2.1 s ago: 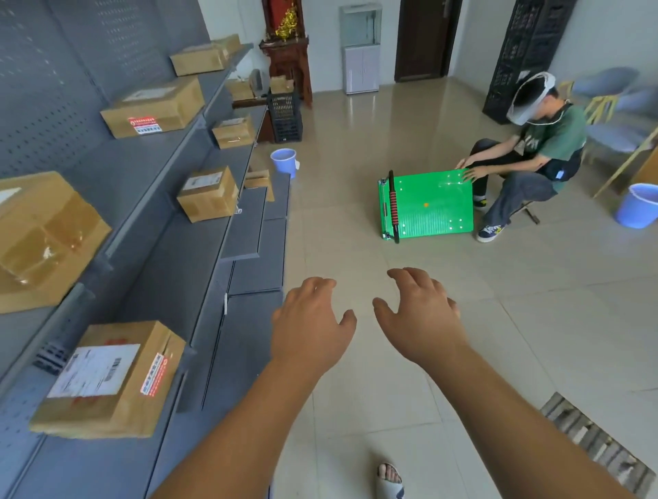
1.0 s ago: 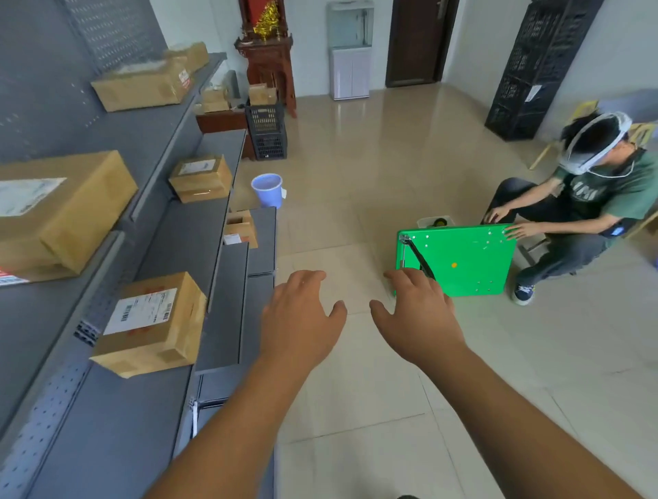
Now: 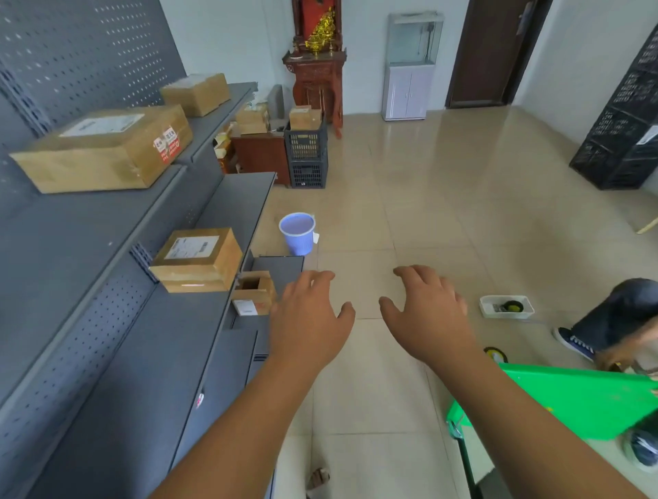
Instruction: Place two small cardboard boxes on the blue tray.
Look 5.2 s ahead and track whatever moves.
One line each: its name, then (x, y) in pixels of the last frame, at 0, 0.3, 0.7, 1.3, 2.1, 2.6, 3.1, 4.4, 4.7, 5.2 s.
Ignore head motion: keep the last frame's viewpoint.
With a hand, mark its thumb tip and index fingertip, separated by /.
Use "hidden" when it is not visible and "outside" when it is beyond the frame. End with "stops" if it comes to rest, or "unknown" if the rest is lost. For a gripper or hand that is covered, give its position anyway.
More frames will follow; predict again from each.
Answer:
small cardboard box with white label: (189, 97) (189, 97) (189, 97) (189, 97) (189, 97) (189, 97) (189, 97) (185, 91) (191, 93) (216, 94)
left hand: (347, 300)/(331, 272) (325, 222)/(315, 202) (345, 170)/(338, 157) (341, 124)/(334, 118) (312, 84)/(306, 78) (277, 72)/(265, 66) (230, 70)/(214, 62) (207, 87)/(185, 79) (211, 87)/(190, 79) (234, 83)/(216, 76)
right hand: (384, 299)/(396, 271) (354, 226)/(369, 209) (368, 171)/(379, 162) (357, 123)/(363, 119) (322, 79)/(326, 75) (282, 69)/(278, 65) (235, 66)/(226, 62) (216, 87)/(205, 77) (217, 83)/(205, 74) (224, 83)/(205, 74)

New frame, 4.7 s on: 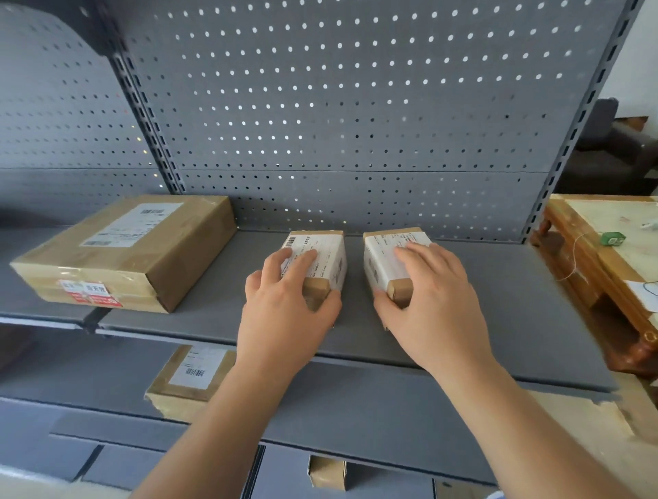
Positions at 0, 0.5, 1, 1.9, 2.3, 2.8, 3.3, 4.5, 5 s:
small cardboard box with white label: (316, 264) (207, 317) outside outside outside outside outside outside outside
small cardboard box with white label: (397, 263) (303, 282) (70, 390) outside outside outside outside outside outside
left hand: (331, 292)/(313, 251) (233, 346)/(194, 302) outside outside outside outside outside outside outside
right hand: (380, 295)/(400, 260) (294, 317)/(308, 270) (29, 449)/(64, 363) outside outside outside outside outside outside

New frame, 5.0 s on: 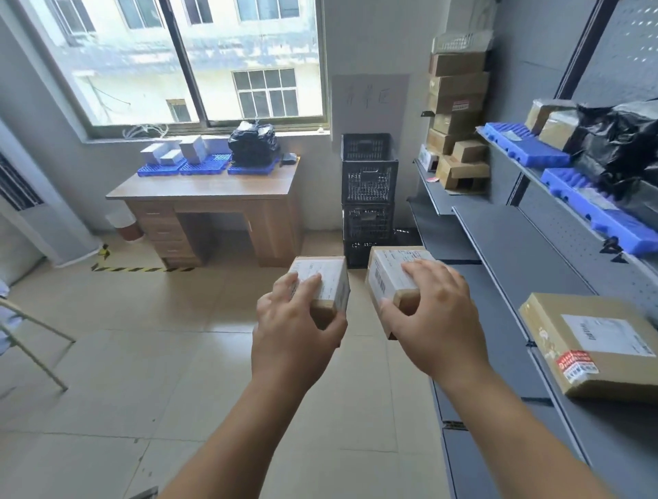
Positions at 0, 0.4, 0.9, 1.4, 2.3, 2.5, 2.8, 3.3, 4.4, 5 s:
small cardboard box with white label: (321, 287) (319, 210) (330, 155) (365, 114) (450, 68) (481, 57) (526, 50) (557, 65) (552, 72) (559, 82)
small cardboard box with white label: (399, 281) (374, 210) (373, 166) (403, 125) (480, 77) (507, 67) (556, 62) (581, 76) (579, 89) (574, 84)
left hand: (339, 312)/(319, 274) (333, 226)/(318, 206) (339, 170)/(331, 156) (372, 126)/(365, 116) (453, 82)/(457, 70) (483, 72)/(490, 57) (527, 65)/(539, 43) (562, 73)/(575, 61) (550, 57)/(566, 58) (547, 70)/(568, 81)
right hand: (389, 298)/(405, 266) (366, 220)/(378, 202) (367, 174)/(377, 164) (396, 132)/(405, 124) (469, 84)/(488, 75) (497, 75)/(519, 62) (542, 70)/(571, 57) (568, 80)/(599, 71) (600, 72)/(623, 75) (594, 74)/(589, 86)

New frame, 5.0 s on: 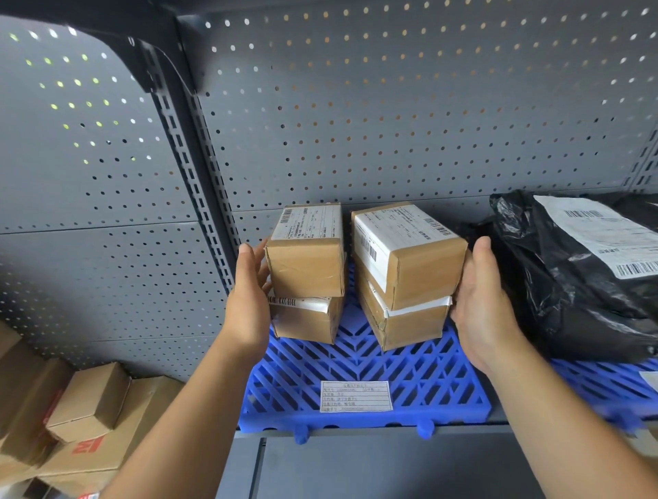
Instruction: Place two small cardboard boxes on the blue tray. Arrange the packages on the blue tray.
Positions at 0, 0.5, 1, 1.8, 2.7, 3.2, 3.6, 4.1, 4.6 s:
small cardboard box with white label: (306, 252) (320, 253) (322, 253) (316, 250) (315, 252) stops
small cardboard box with white label: (407, 254) (401, 255) (397, 252) (392, 248) stops
small cardboard box with white label: (306, 315) (316, 318) (325, 318) stops
small cardboard box with white label: (405, 317) (398, 320) (397, 319) (390, 317) stops
left hand: (246, 244)/(282, 236) (255, 259)/(292, 253) (265, 255)/(297, 252) (304, 262)/(308, 240) (300, 266)/(306, 246) (301, 270)/(303, 247) (280, 276)/(267, 240) (290, 317)/(262, 278) (583, 497)/(520, 406)
right hand: (483, 233)/(422, 243) (458, 249)/(408, 247) (444, 250)/(406, 244) (392, 276)/(409, 234) (388, 279)/(405, 233) (388, 280)/(408, 233) (403, 272)/(431, 233) (460, 338)/(488, 265) outside

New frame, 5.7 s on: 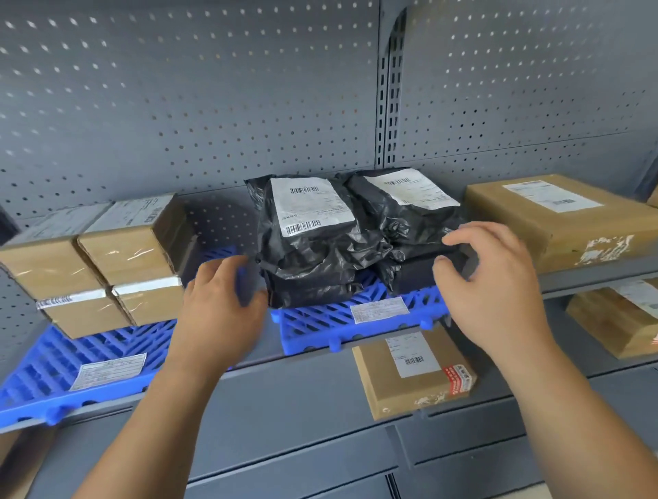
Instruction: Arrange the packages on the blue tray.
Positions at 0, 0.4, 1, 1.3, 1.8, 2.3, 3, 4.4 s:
black plastic mailer with white label: (407, 209) (407, 209) (408, 215) (409, 215) (396, 211) stops
black plastic-wrapped package: (311, 286) (311, 286) (315, 289) (315, 290) (327, 283) (326, 279) stops
black plastic-wrapped package: (419, 270) (419, 270) (427, 270) (422, 271) (405, 268) stops
left hand: (260, 292)/(247, 262) (229, 250)/(239, 223) (230, 226)/(257, 230) (247, 230)/(279, 230) (267, 223)/(296, 223) (249, 214)/(270, 208) (294, 194)/(299, 189) (320, 282)/(305, 268)
right hand: (442, 262)/(442, 246) (495, 177)/(480, 174) (475, 181)/(441, 188) (458, 190)/(423, 201) (428, 194)/(402, 204) (441, 183)/(414, 189) (403, 200)/(395, 178) (402, 263)/(399, 224)

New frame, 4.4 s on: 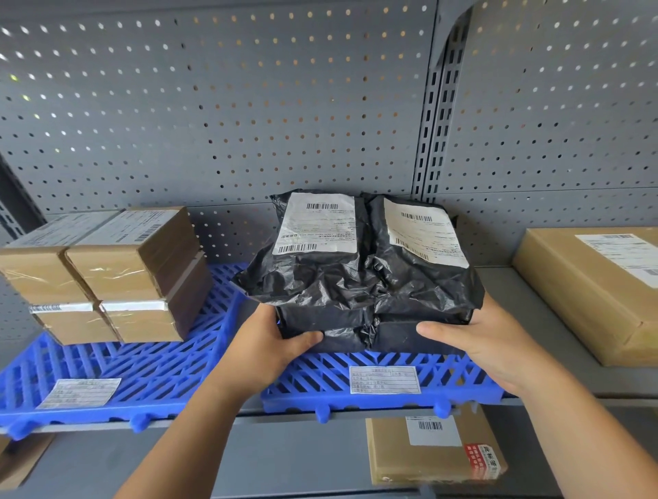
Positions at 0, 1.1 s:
left hand: (319, 331)/(306, 310) (301, 300)/(280, 243)
right hand: (418, 332)/(425, 276) (451, 261)/(448, 232)

